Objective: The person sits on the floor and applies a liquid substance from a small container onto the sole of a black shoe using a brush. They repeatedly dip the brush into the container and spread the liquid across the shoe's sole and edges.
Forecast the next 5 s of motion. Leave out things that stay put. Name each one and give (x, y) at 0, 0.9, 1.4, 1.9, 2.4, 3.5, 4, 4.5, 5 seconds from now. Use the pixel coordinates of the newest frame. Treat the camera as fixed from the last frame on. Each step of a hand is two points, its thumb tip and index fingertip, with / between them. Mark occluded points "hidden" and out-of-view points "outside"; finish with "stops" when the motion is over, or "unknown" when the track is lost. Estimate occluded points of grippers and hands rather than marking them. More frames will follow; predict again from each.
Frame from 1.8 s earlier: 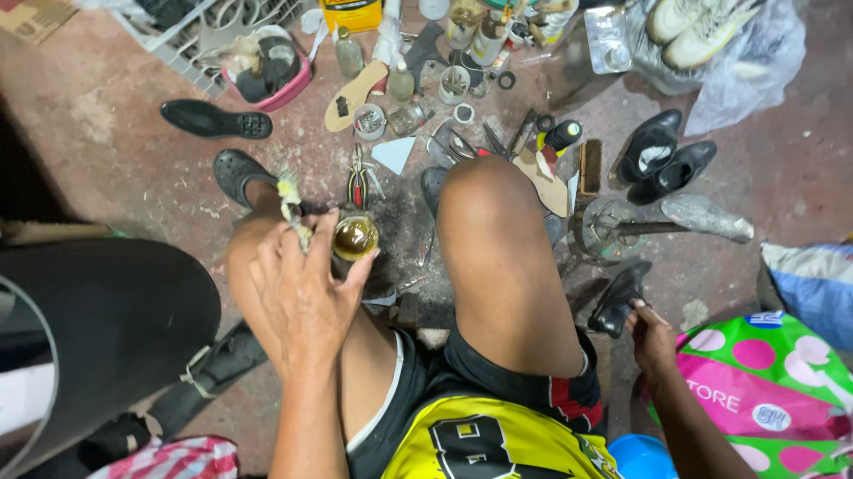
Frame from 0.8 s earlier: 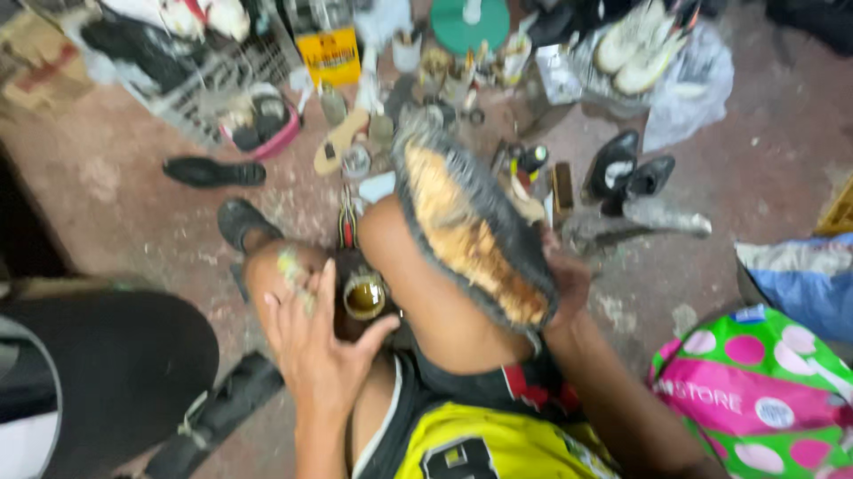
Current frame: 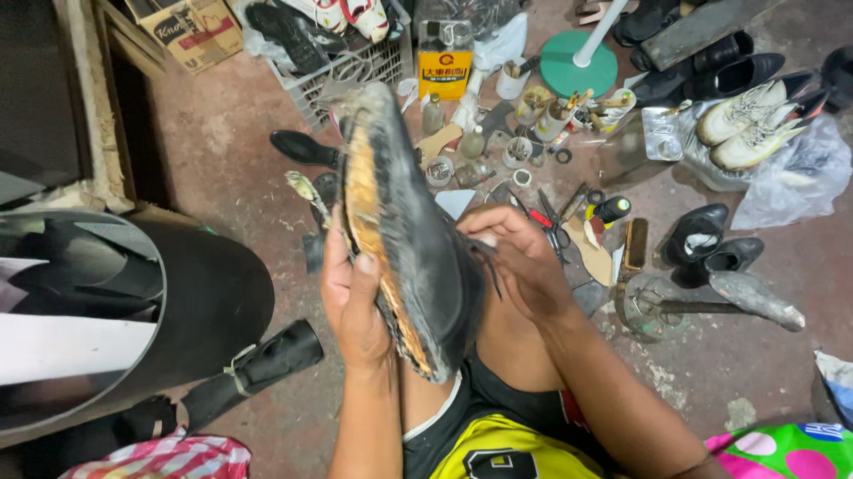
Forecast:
black shoe with stripped sole: (407, 233) (528, 339) (520, 333) (487, 332) (354, 274) (312, 298) (304, 314) (327, 310) (323, 316)
glue-crusted brush with blue handle: (315, 202) (430, 261) (403, 262) (469, 172) (406, 211) (480, 222) (471, 296) (468, 281) (542, 305)
left hand: (370, 258)/(348, 198) (499, 343)/(482, 274) (488, 343)/(432, 247) (470, 341)/(412, 251) (345, 288)/(287, 252) (236, 275)/(286, 221) (229, 290)/(267, 243) (247, 280)/(278, 228) (235, 283)/(278, 227)
right hand: (486, 244)/(476, 229) (446, 275)/(427, 264) (427, 312)/(407, 302) (467, 188)/(464, 183) (392, 267)/(397, 238) (493, 248)/(471, 236) (508, 333)/(509, 324) (484, 270)/(488, 270) (580, 287)/(554, 291)

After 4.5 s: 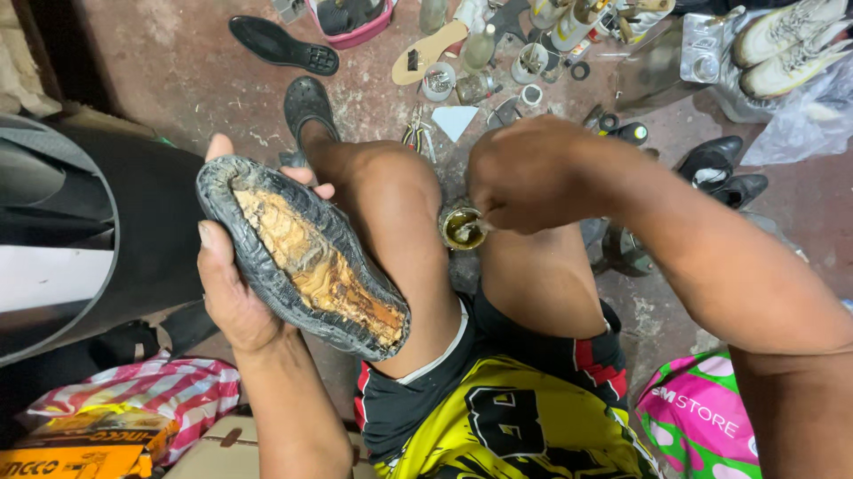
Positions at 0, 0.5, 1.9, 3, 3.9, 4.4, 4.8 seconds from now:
black shoe with stripped sole: (304, 258) (300, 267) (319, 278) (315, 260) (305, 252) (298, 291) (311, 295)
glue-crusted brush with blue handle: (476, 224) (560, 254) (337, 242) (354, 272) (371, 299) (351, 250) (328, 248)
left hand: (191, 224)/(231, 149) (174, 228)/(231, 148) (212, 241)/(246, 152) (193, 214)/(228, 145) (176, 211)/(219, 149) (196, 298)/(205, 192) (223, 307)/(230, 187)
right hand: (496, 211)/(500, 210) (612, 238)/(575, 238) (389, 279)/(356, 238) (409, 310)/(376, 279) (423, 326)/(386, 302) (396, 277)/(363, 232) (385, 286)/(352, 245)

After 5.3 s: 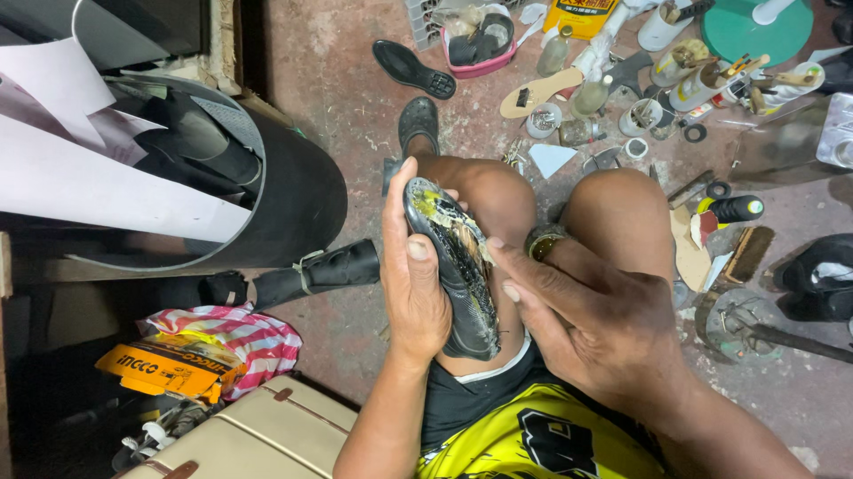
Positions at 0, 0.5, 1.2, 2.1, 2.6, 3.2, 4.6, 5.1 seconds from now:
black shoe with stripped sole: (453, 266) (445, 261) (420, 251) (405, 253) (402, 245) (448, 161) (473, 200) (467, 199)
glue-crusted brush with blue handle: (480, 239) (482, 253) (473, 288) (473, 329) (536, 268) (552, 220) (563, 253) (615, 274)
left hand: (411, 246)/(409, 165) (396, 229)/(396, 157) (345, 196)/(373, 151) (319, 201)/(358, 162) (305, 189)/(352, 147) (380, 245)/(430, 216) (414, 247)/(410, 202) (405, 237)/(412, 196)
right hand: (519, 295)/(499, 245) (523, 302)/(503, 261) (508, 331)/(486, 294) (516, 368)/(485, 332) (516, 314)/(517, 286) (493, 276)/(535, 278) (592, 295)/(593, 290) (659, 276)/(638, 272)

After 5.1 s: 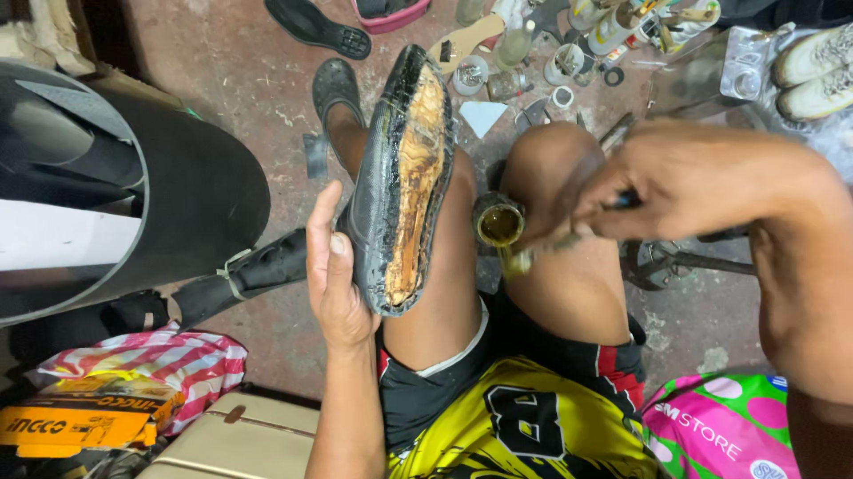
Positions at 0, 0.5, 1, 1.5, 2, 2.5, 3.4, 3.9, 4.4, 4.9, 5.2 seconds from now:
black shoe with stripped sole: (401, 180) (400, 176) (399, 175) (404, 178) (408, 187) (409, 185) (405, 181) (399, 177) (377, 176) (364, 173) (365, 174)
glue-crusted brush with blue handle: (562, 236) (561, 269) (565, 245) (635, 281) (503, 149) (473, 179) (463, 208) (445, 248) (474, 243) (435, 234) (440, 254)
left hand: (338, 236)/(337, 183) (325, 231)/(343, 185) (331, 232)/(344, 189) (336, 233)/(348, 188) (357, 246)/(358, 193) (355, 243)/(358, 192) (338, 233)/(352, 187) (337, 231)/(347, 183) (334, 231)/(326, 181) (366, 233)/(336, 190) (366, 233)/(335, 189)
right hand: (605, 233)/(584, 230) (611, 264)/(581, 262) (592, 246)/(573, 241) (656, 279)/(623, 277) (522, 166)/(515, 135) (493, 191)/(482, 165) (487, 222)/(476, 195) (470, 254)/(454, 231) (516, 263)/(491, 239) (478, 267)/(457, 229) (481, 287)/(454, 247)

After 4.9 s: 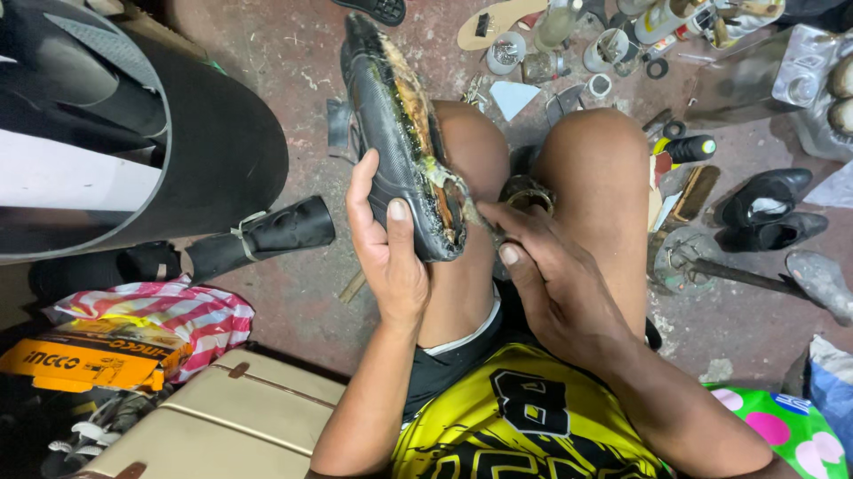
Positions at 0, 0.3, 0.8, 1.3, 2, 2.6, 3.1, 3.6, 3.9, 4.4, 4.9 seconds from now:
black shoe with stripped sole: (403, 140) (403, 141) (399, 147) (401, 150) (400, 149) (399, 154) (392, 157) (409, 168) (405, 165) (421, 165) (459, 245)
glue-crusted brush with blue handle: (469, 209) (470, 231) (475, 255) (495, 267) (480, 262) (493, 270) (507, 272) (484, 269) (478, 287) (610, 176) (582, 59)
left hand: (397, 201)/(371, 156) (397, 201)/(370, 155) (386, 193)/(359, 150) (372, 191)/(348, 144) (380, 191)/(350, 147) (365, 191)/(341, 141) (348, 201)/(329, 149) (377, 211)/(357, 160) (366, 205)/(342, 155) (360, 232)/(351, 156) (334, 277)/(390, 194)
right hand: (510, 247)/(492, 207) (509, 269)/(485, 225) (522, 304)/(491, 250) (543, 313)/(518, 270) (525, 306)/(498, 259) (529, 305)/(505, 268) (539, 300)/(520, 262) (517, 300)/(496, 261) (532, 322)/(501, 285) (631, 244)/(609, 232) (503, 175)/(523, 72)

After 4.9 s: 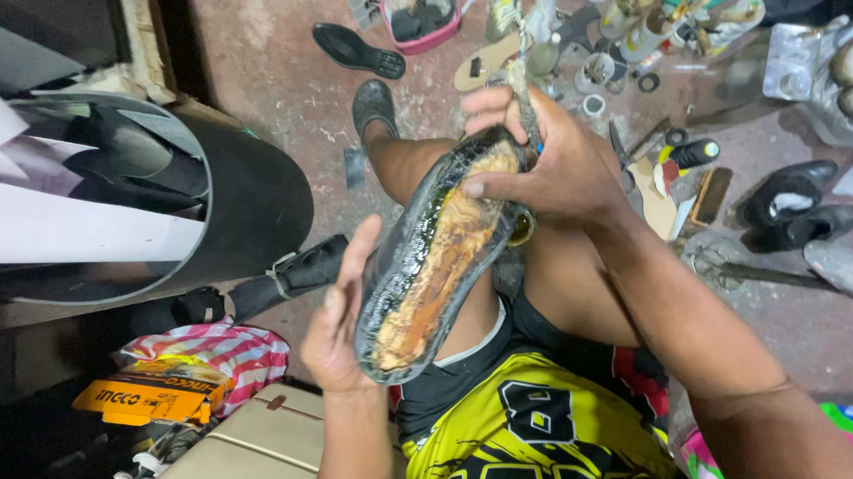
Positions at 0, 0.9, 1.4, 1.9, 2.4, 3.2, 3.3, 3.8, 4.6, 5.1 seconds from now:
black shoe with stripped sole: (437, 255) (357, 261) (380, 294) (354, 282) (326, 270) (345, 267) (349, 269) (350, 226) (348, 229) (369, 236)
glue-crusted brush with blue handle: (522, 82) (501, 190) (495, 299) (433, 302) (612, 229) (551, 228) (577, 243) (478, 231) (438, 248) (469, 243)
left hand: (324, 291)/(376, 217) (224, 298)/(210, 225) (236, 301)/(265, 227) (276, 319)/(286, 225) (284, 327)/(229, 243) (301, 308)/(242, 216) (300, 303)/(245, 209) (361, 273)/(270, 207) (329, 253)/(247, 186) (313, 245)/(249, 171)
right hand: (469, 190)/(476, 100) (500, 226)/(491, 221) (498, 323)/(510, 281) (460, 327)/(452, 293) (643, 263)/(648, 228) (583, 223)/(574, 220) (608, 232)/(588, 226) (511, 269)/(492, 219) (462, 279)/(442, 233) (487, 272)/(471, 227)

